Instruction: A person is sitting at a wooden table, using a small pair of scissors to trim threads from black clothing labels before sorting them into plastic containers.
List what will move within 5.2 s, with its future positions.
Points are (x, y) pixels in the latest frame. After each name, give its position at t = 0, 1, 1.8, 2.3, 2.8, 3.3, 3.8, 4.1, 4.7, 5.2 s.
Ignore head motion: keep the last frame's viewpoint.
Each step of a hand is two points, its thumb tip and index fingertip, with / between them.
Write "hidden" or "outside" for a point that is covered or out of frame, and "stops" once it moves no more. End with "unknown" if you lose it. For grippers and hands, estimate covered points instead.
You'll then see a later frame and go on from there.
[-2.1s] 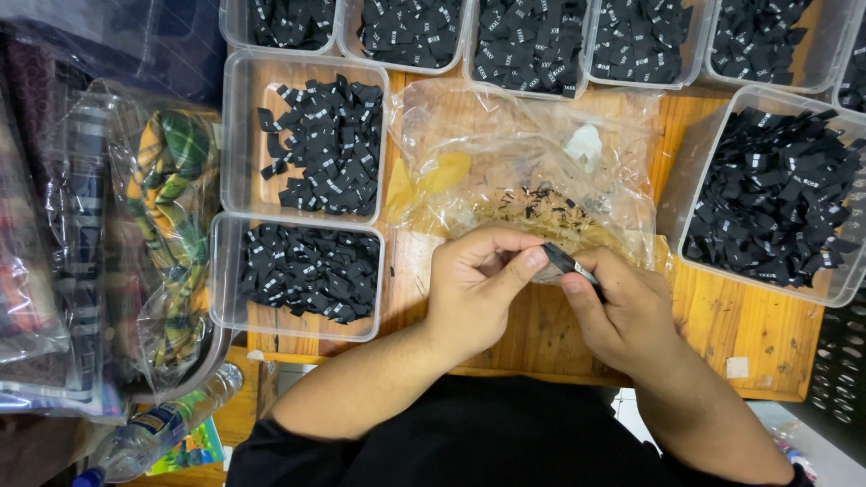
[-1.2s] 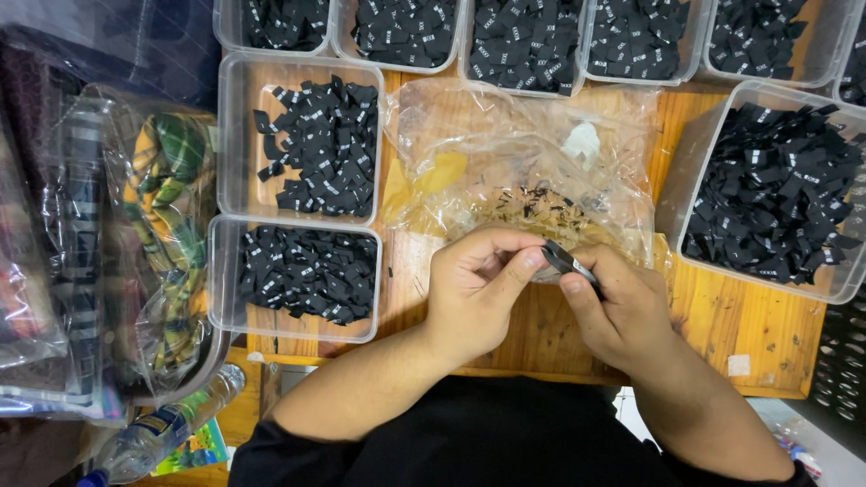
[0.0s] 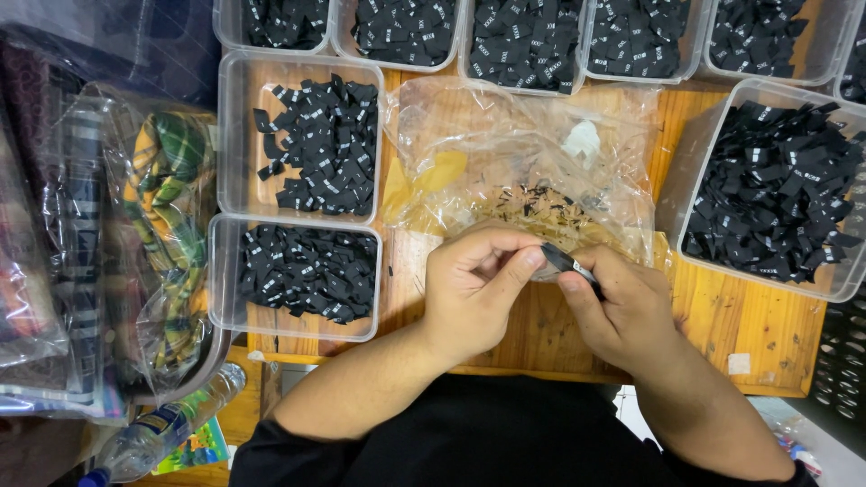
small black thread snips: (572, 266) (559, 252) (568, 262) (566, 262) (569, 264) (573, 265) (573, 266) (574, 263) (573, 254) (571, 246)
small black clothing label: (543, 250) (535, 236) (539, 241) (538, 241) (541, 245) (543, 245) (541, 247) (543, 246) (535, 234) (527, 225)
left hand: (542, 250)/(544, 247) (531, 234)/(535, 228) (534, 236)/(541, 231) (533, 236)/(540, 231) (536, 240)/(543, 238) (539, 241)/(545, 241) (535, 243)/(542, 241) (539, 243)/(545, 244) (525, 235)/(538, 223) (522, 233)/(533, 209)
right hand: (568, 271)/(564, 280) (566, 251)/(555, 267) (573, 262)/(561, 281) (572, 265)/(564, 284) (572, 265)/(564, 283) (572, 262)/(565, 281) (570, 267)/(567, 279) (571, 264)/(568, 276) (581, 258)/(565, 274) (573, 251)/(560, 255)

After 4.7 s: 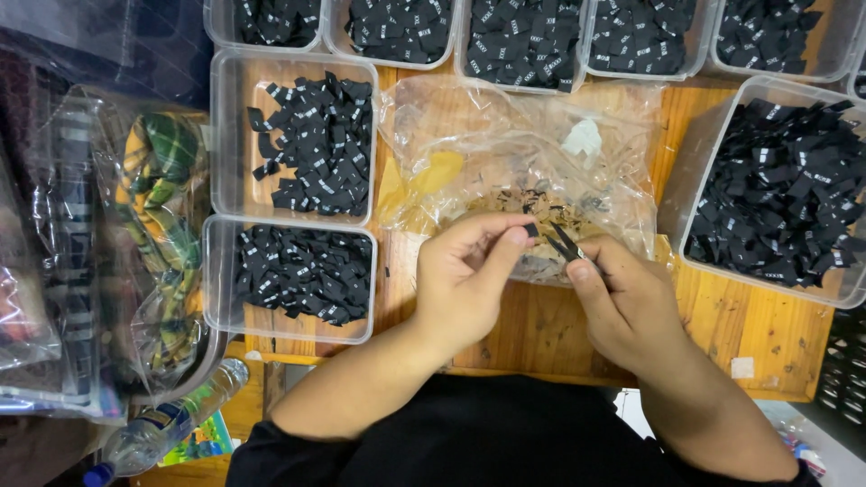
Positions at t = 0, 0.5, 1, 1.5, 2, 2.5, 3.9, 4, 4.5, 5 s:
small black thread snips: (571, 250) (569, 242) (575, 244) (572, 238) (572, 244) (576, 247) (590, 250) (591, 249) (587, 258) (607, 249)
small black clothing label: (530, 230) (523, 221) (530, 226) (537, 232) (545, 239) (529, 240) (551, 249) (550, 249) (535, 242) (557, 251)
left hand: (520, 231)/(534, 219) (518, 229)/(529, 204) (547, 272)/(556, 275) (544, 263)/(558, 268) (524, 241)/(542, 224) (527, 247)/(532, 229) (544, 252)/(548, 243) (546, 251)/(550, 241) (529, 240)/(537, 246) (546, 253)/(549, 256)
right hand: (579, 255)/(563, 271) (571, 247)/(558, 251) (560, 255)/(572, 231) (561, 263)/(569, 229) (555, 264)/(560, 230) (557, 271)/(577, 234) (561, 258)/(557, 253) (558, 259)/(557, 256) (552, 261)/(554, 258) (565, 255)/(566, 246)

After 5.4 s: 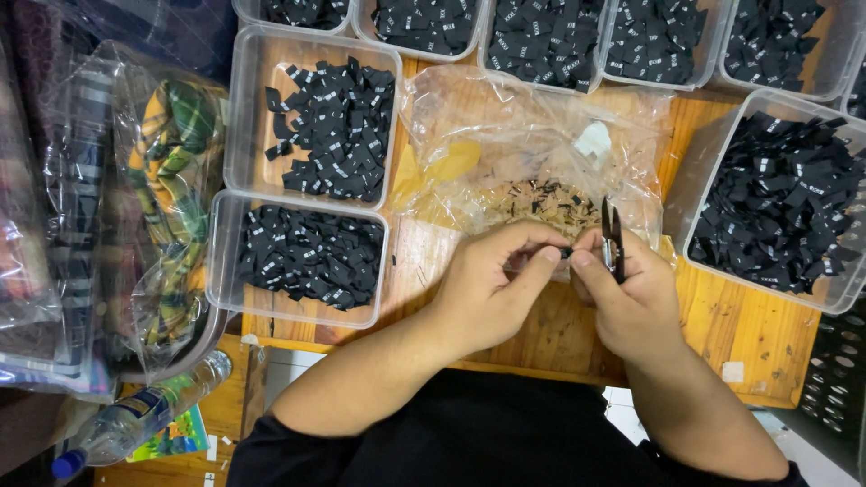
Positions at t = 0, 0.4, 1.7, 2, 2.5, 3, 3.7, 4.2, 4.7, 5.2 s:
small black thread snips: (613, 243) (616, 246) (558, 249) (559, 250) (559, 249) (556, 246) (556, 245) (578, 227) (590, 233) (613, 256)
small black clothing label: (564, 252) (568, 247) (521, 229) (522, 230) (522, 229) (523, 229) (521, 227) (545, 225) (544, 220) (569, 236)
left hand: (557, 245)/(571, 243) (563, 249)/(570, 237) (533, 229)/(545, 227) (532, 231)/(544, 227) (532, 232)/(541, 228) (533, 231)/(541, 227) (530, 226)/(538, 224) (540, 227)/(547, 218) (511, 221)/(547, 211) (560, 245)/(577, 228)
right hand: (578, 249)/(572, 250) (577, 249)/(576, 244) (553, 253)/(543, 251) (556, 253)/(546, 253) (556, 252)/(545, 252) (556, 251)/(544, 255) (554, 247)/(541, 257) (588, 243)/(565, 256) (599, 249)/(569, 251) (577, 250)/(591, 231)

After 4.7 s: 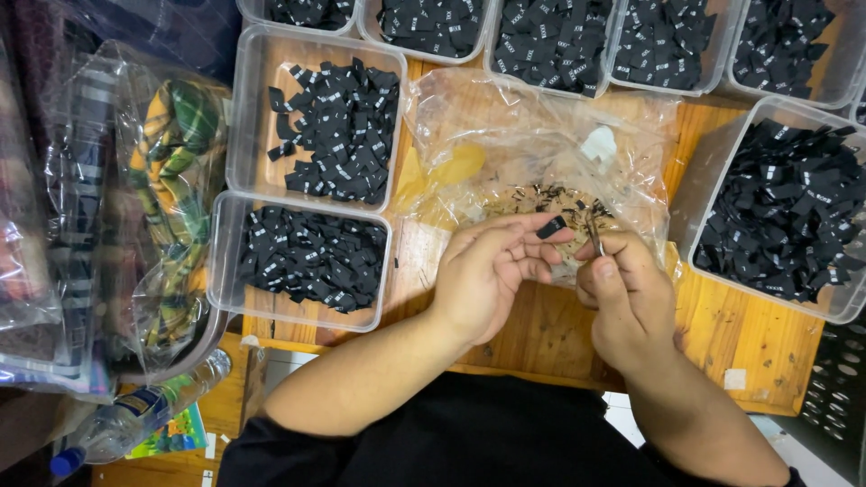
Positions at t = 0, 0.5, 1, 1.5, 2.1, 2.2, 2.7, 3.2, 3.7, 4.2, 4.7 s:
small black thread snips: (597, 241) (620, 265) (692, 271) (654, 49) (863, 138) outside (850, 272) outside outside outside (670, 276)
small black clothing label: (551, 227) (576, 244) (624, 246) hidden hidden hidden hidden hidden hidden hidden hidden
left hand: (518, 228)/(554, 219) (568, 254)/(585, 237) (535, 240)/(547, 210) (547, 298)/(567, 292) (523, 316)/(524, 312) (523, 332)/(516, 316) (556, 338)/(539, 319) (562, 326)/(554, 307) (575, 319)/(585, 302) (595, 284)/(610, 252) (593, 254)/(603, 221)
right hand: (606, 258)/(575, 259) (584, 258)/(598, 239) (646, 259)/(647, 252) (622, 55)/(622, 66) (830, 113)/(803, 97) outside (825, 262)/(826, 234) (846, 283)/(857, 265) outside/(861, 263) (864, 261)/(855, 262) (627, 242)/(627, 239)

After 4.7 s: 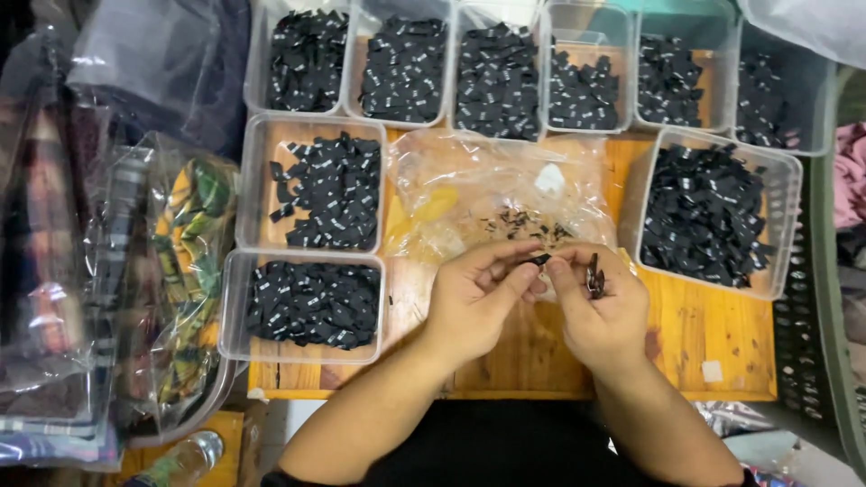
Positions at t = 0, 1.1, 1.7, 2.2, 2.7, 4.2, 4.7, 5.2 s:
small black thread snips: (594, 277) (552, 273) (541, 277) stops
small black clothing label: (539, 260) (522, 251) (524, 255) (512, 263) stops
left hand: (532, 268)/(536, 241) (518, 258)/(525, 248) (519, 259)/(526, 260) (521, 265)/(523, 259) (523, 262)/(528, 257) stops
right hand: (557, 255)/(557, 253) (569, 284)/(538, 287) (545, 291)/(534, 286) (543, 290)/(535, 290) (543, 280)/(535, 286) (542, 277)/(534, 287) (540, 279)/(534, 289) (542, 279)/(540, 294)

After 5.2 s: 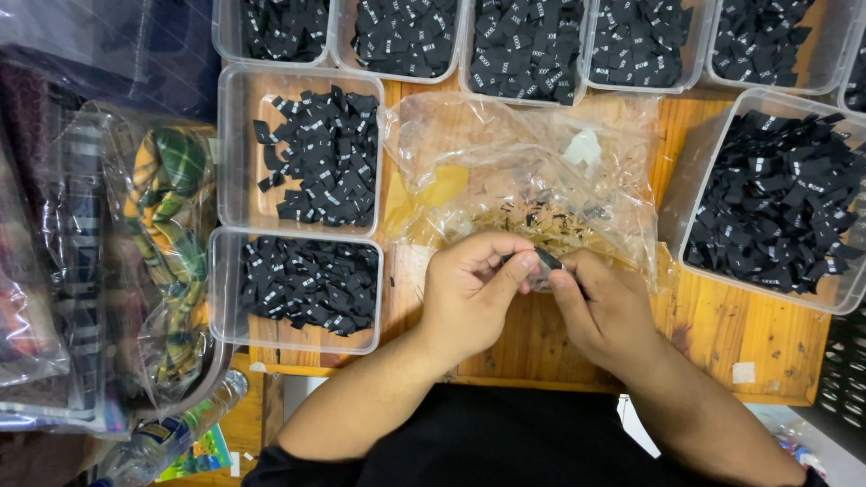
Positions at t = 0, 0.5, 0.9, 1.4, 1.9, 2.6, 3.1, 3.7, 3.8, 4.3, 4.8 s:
small black thread snips: (556, 265) (568, 253) (575, 253) (601, 267) (600, 261) (596, 265) (600, 261) (605, 265) (607, 270) (573, 252) (556, 254)
small black clothing label: (521, 257) (524, 244) (513, 240) (521, 245) (556, 251) (550, 262) (538, 254) (543, 263) (545, 266) (533, 242) (530, 246)
left hand: (532, 252)/(539, 252) (506, 237)/(529, 231) (513, 246)/(524, 220) (516, 247)/(539, 229) (532, 274)/(565, 231) (546, 265)/(557, 241) (532, 257)/(546, 239) (551, 263)/(558, 252) (556, 264)/(565, 252) (533, 242)/(542, 236) (536, 245)/(543, 238)
right hand: (559, 271)/(555, 286) (566, 261)/(558, 262) (563, 255)/(568, 255) (583, 271)/(575, 261) (566, 268)/(565, 256) (564, 270)/(565, 269) (565, 270)/(565, 263) (570, 266)/(569, 263) (570, 267)/(571, 264) (573, 270)/(554, 279) (558, 268)/(548, 272)

